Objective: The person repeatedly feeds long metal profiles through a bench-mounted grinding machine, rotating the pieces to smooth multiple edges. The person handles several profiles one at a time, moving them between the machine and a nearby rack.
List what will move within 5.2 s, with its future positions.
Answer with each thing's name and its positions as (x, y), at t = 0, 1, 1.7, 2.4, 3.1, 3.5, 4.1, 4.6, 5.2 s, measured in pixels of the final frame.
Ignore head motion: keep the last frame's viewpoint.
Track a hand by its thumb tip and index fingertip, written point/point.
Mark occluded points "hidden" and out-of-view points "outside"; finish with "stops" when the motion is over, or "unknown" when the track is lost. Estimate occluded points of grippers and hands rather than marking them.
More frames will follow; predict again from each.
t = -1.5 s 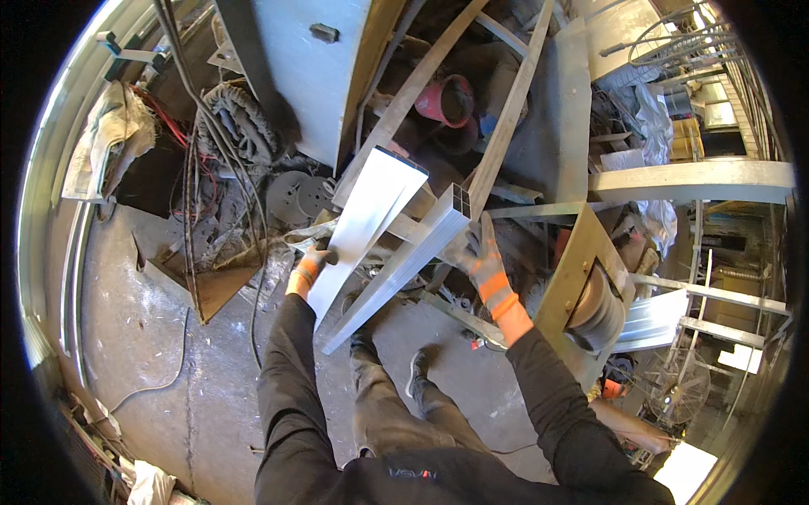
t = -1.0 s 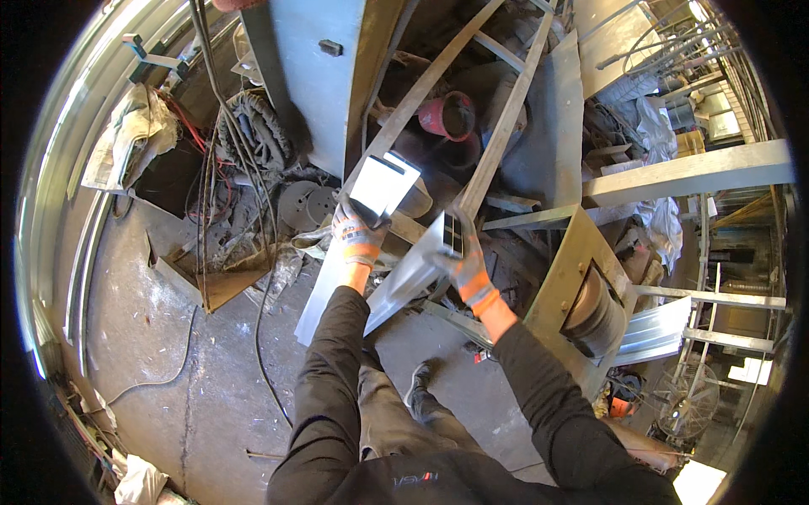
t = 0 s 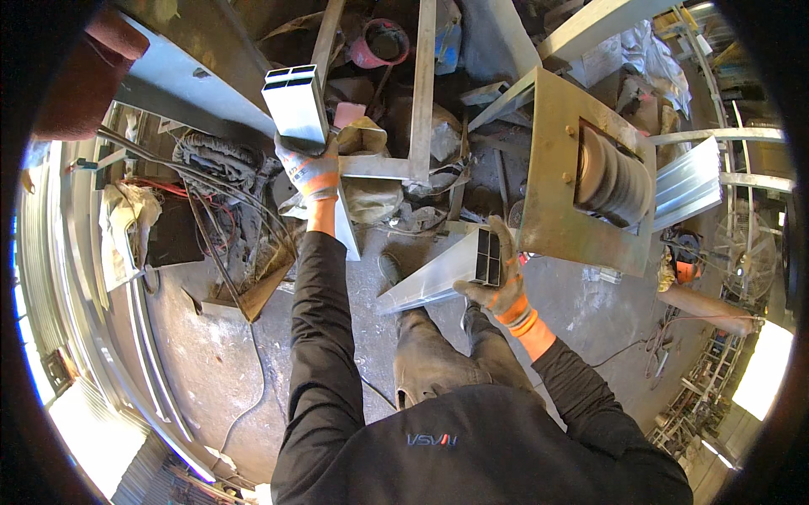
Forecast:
pair of rectangular aluminium profiles: (445, 275) (465, 313) (458, 317) (606, 373) (672, 423) (645, 318) (630, 247) (604, 236) (624, 208)
pair of rectangular aluminium profiles: (316, 164) (308, 161) (314, 161) (315, 185) stops
left hand: (336, 134)/(281, 127) (339, 159)/(274, 154) (350, 207)/(301, 197) (559, 397)/(559, 384) (647, 484)/(657, 493) (519, 446)/(511, 438) (537, 408)/(525, 402) (542, 389)/(541, 389) (560, 354)/(555, 356)
right hand: (454, 288)/(494, 221) (481, 349)/(524, 282) (475, 353)/(519, 285) (708, 444)/(761, 366) (583, 476)/(605, 462) (663, 395)/(667, 378) (667, 311)/(669, 290) (651, 247)/(646, 230) (660, 210)/(677, 188)

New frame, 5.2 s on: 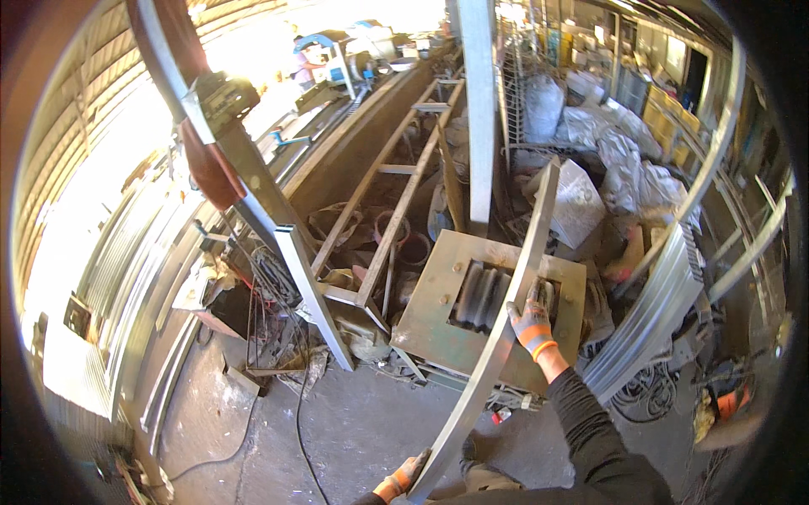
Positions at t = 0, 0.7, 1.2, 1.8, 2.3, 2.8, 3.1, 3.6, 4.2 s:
pair of rectangular aluminium profiles: (508, 322) (524, 300) (513, 354) (444, 484) (452, 436) (515, 307) (514, 299) (491, 373) (445, 477)
left hand: (427, 453)/(435, 465) (486, 391)/(500, 403) (459, 456)/(476, 470) outside outside (478, 414)/(464, 403) (478, 401)/(465, 390) (450, 491)/(432, 482) outside
right hand: (509, 302)/(538, 279) (524, 253)/(532, 236) (514, 311)/(522, 291) (444, 459)/(458, 440) (472, 396)/(480, 381) (509, 262)/(516, 248) (516, 258)/(528, 240) (495, 337)/(505, 312) (435, 467)/(453, 446)

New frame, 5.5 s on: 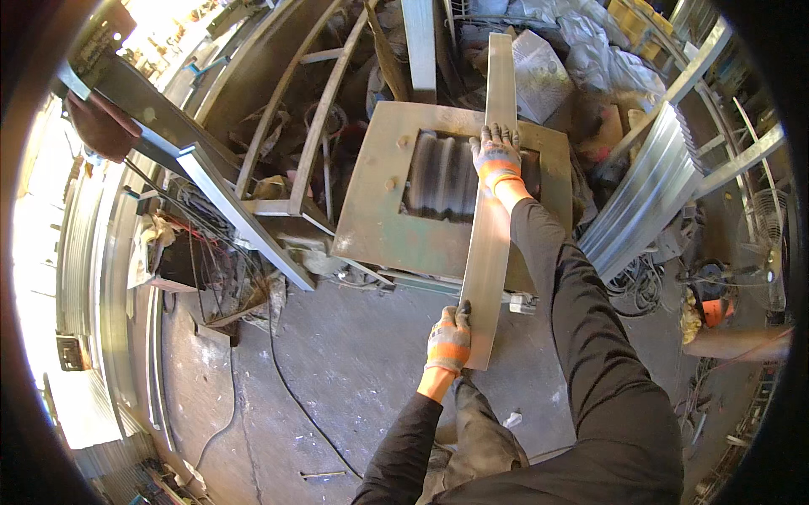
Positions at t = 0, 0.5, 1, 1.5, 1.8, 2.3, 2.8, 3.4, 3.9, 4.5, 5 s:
pair of rectangular aluminium profiles: (496, 202) (472, 337) (434, 431) (453, 339) (487, 245) (489, 218) (460, 376) (433, 443) (423, 460) (407, 461) (414, 475)
left hand: (462, 307)/(457, 312) (426, 454)/(423, 452) outside (404, 473)/(401, 466) (452, 382)/(438, 380) (461, 346)/(451, 354) (422, 479)/(417, 474) outside outside outside outside
right hand: (474, 140)/(487, 124) (454, 307)/(468, 277) (412, 423)/(447, 401) (463, 335)/(446, 324) (458, 187)/(478, 164) (475, 169)/(486, 145) (446, 339)/(464, 306) (425, 431)/(467, 403) (403, 470)/(437, 433) (435, 467)/(432, 459) (422, 470)/(415, 452)

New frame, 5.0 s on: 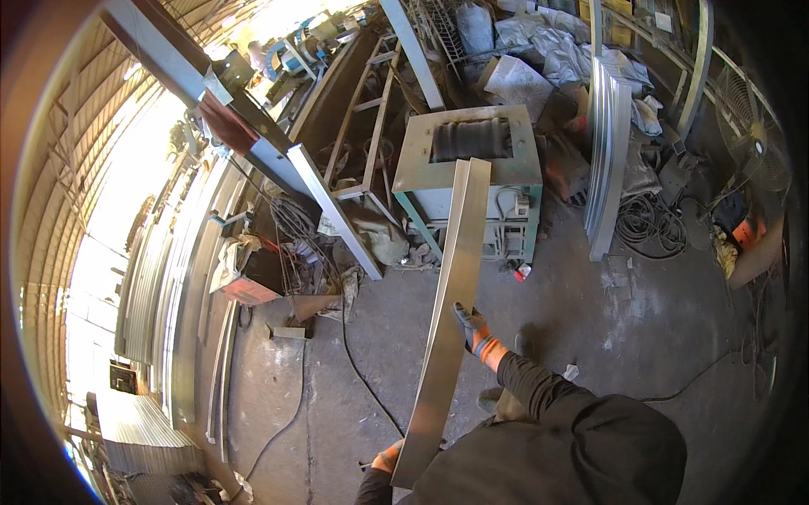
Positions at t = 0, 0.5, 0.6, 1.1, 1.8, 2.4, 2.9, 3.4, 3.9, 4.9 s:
pair of rectangular aluminium profiles: (453, 316) (447, 298) (445, 294) (459, 212) (474, 137) (465, 234) (458, 255) (458, 172) (472, 137) (463, 273)
left hand: (407, 450)/(413, 438) (430, 450)/(421, 440) (428, 447)/(421, 437) (434, 339)/(428, 356) (471, 198)/(471, 216) (453, 338)/(449, 353) (438, 387)/(422, 395) (455, 272)/(442, 281) (477, 196)/(467, 211) (450, 395)/(438, 401)
right hand: (458, 304)/(454, 302) (446, 301)/(465, 281) (445, 299)/(463, 279) (458, 207)/(475, 190) (461, 121)/(467, 111) (452, 216)/(458, 195) (444, 257)/(474, 233) (464, 162)/(472, 147) (459, 113)/(468, 104) (449, 262)/(461, 238)

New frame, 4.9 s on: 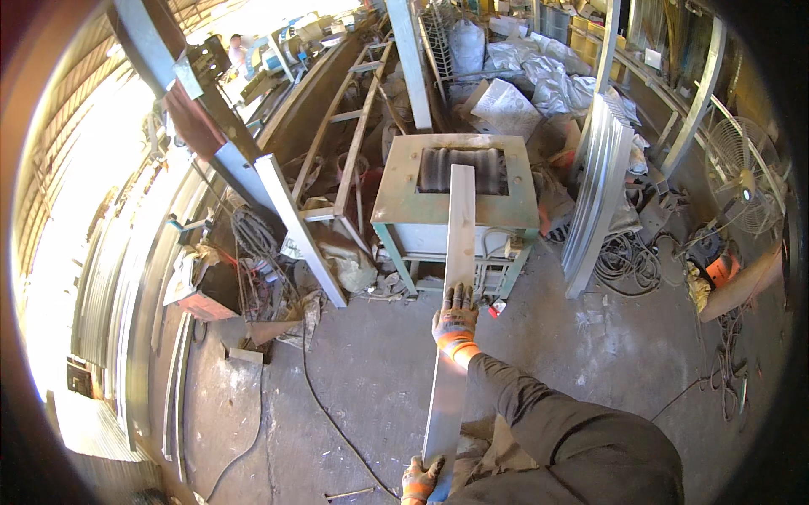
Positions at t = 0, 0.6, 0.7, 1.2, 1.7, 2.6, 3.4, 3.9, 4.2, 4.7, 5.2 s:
pair of rectangular aluminium profiles: (455, 328) (373, 265) (342, 303) (431, 430) (489, 324) (471, 183) (455, 304) (439, 292) (446, 215) (462, 182) (456, 266)
left hand: (440, 456)/(426, 461) (441, 429)/(417, 413) (448, 440)/(431, 425) (401, 501)/(355, 473) (429, 489)/(399, 456) (449, 255)/(466, 274) (422, 417)/(439, 431) (420, 434)/(412, 428) (448, 336)/(426, 337) (463, 288)/(447, 282) (448, 395)/(430, 393)
right hand: (438, 314)/(453, 288) (403, 335)/(422, 311) (417, 353)/(428, 326) (507, 365)/(496, 359) (503, 312)/(482, 311) (461, 141)/(465, 129) (447, 265)/(451, 247) (452, 258)/(452, 243) (440, 188)/(451, 170) (456, 156)/(462, 139) (452, 228)/(458, 205)

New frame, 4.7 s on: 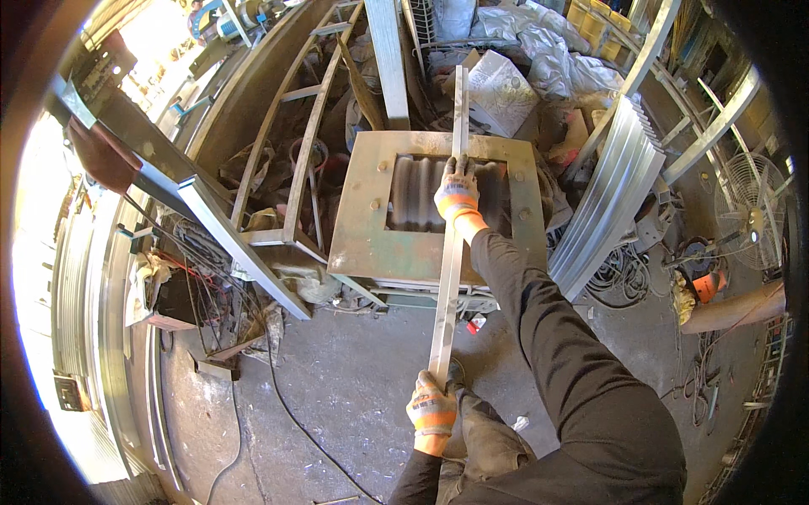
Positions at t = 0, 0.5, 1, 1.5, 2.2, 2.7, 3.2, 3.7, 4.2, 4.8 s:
pair of rectangular aluminium profiles: (454, 234) (441, 362) (423, 417) (461, 269) (451, 320) (433, 407) (445, 322) (459, 235) (449, 336) (418, 470)
left hand: (449, 384)/(430, 378) (431, 484)/(412, 484) outside (441, 392)/(439, 388) (424, 436)/(424, 429) (402, 504)/(403, 497) (429, 447)/(441, 454) (451, 341)/(472, 343) (434, 446)/(455, 453) outside
right hand: (445, 182)/(455, 156) (436, 300)/(447, 268) (415, 395)/(428, 367) (439, 202)/(445, 182) (438, 268)/(440, 243) (422, 377)/(425, 354) (428, 265)/(447, 232) (445, 166)/(450, 148) (437, 268)/(439, 240) (407, 426)/(424, 401)

